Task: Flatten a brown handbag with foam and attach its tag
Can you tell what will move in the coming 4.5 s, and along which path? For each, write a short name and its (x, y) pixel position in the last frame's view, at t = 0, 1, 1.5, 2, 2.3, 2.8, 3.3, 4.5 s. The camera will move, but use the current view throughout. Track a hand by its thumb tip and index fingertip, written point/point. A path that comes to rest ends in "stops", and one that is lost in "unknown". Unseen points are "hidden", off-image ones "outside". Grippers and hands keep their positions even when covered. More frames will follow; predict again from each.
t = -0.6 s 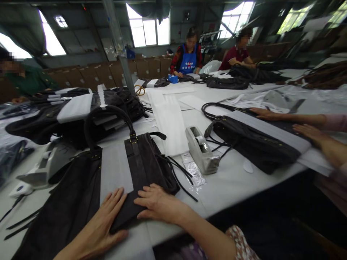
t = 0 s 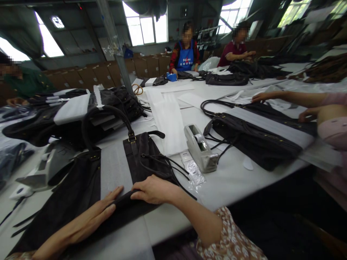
dark brown handbag: (108, 184) (106, 192) (110, 186) (114, 182) stops
white foam strip: (115, 172) (112, 172) (107, 194) (116, 185) (118, 181) (118, 180) (115, 171) (114, 169)
left hand: (113, 206)/(121, 188) (123, 216)/(132, 201) unknown
right hand: (131, 198)/(134, 193) (151, 246)/(136, 248) (117, 200)/(119, 197) (124, 183)/(127, 187) (123, 182)/(127, 186) (124, 176)/(131, 178) (114, 187)/(108, 180) (114, 197)/(108, 180)

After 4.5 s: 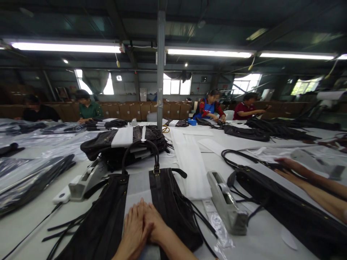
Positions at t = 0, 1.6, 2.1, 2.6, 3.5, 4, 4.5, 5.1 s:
piece of clear tape: hidden (243, 209) (244, 224) (215, 239) (133, 193) (132, 194) (133, 190) hidden
right hand: (134, 231)/(132, 209) (247, 209)/(245, 212) (244, 227)/(245, 239) (216, 234)/(217, 243) (136, 188)/(133, 192) (134, 192)/(133, 184) (129, 202)/(134, 187) (229, 178)/(233, 188)

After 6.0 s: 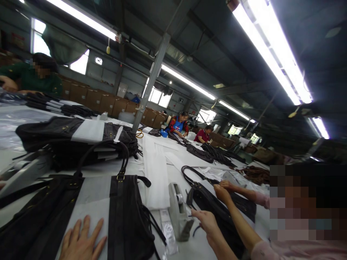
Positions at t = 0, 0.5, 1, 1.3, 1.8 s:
piece of clear tape: (188, 210) (190, 227) (180, 230) (143, 230) (104, 196)
left hand: (99, 239)/(100, 220) (97, 240)/(99, 221) (99, 237)/(101, 219) (101, 234)/(103, 216) (105, 231)/(104, 212)
right hand: (191, 209)/(195, 217) (188, 228)/(191, 239) (179, 228)/(179, 235) (145, 223)/(143, 229) (111, 193)/(108, 199)

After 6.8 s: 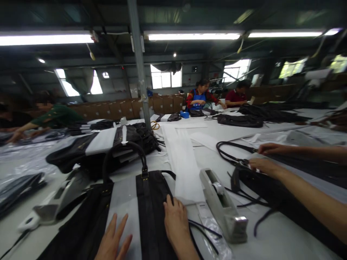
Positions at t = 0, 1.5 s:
white foam strip: (124, 209) (121, 222)

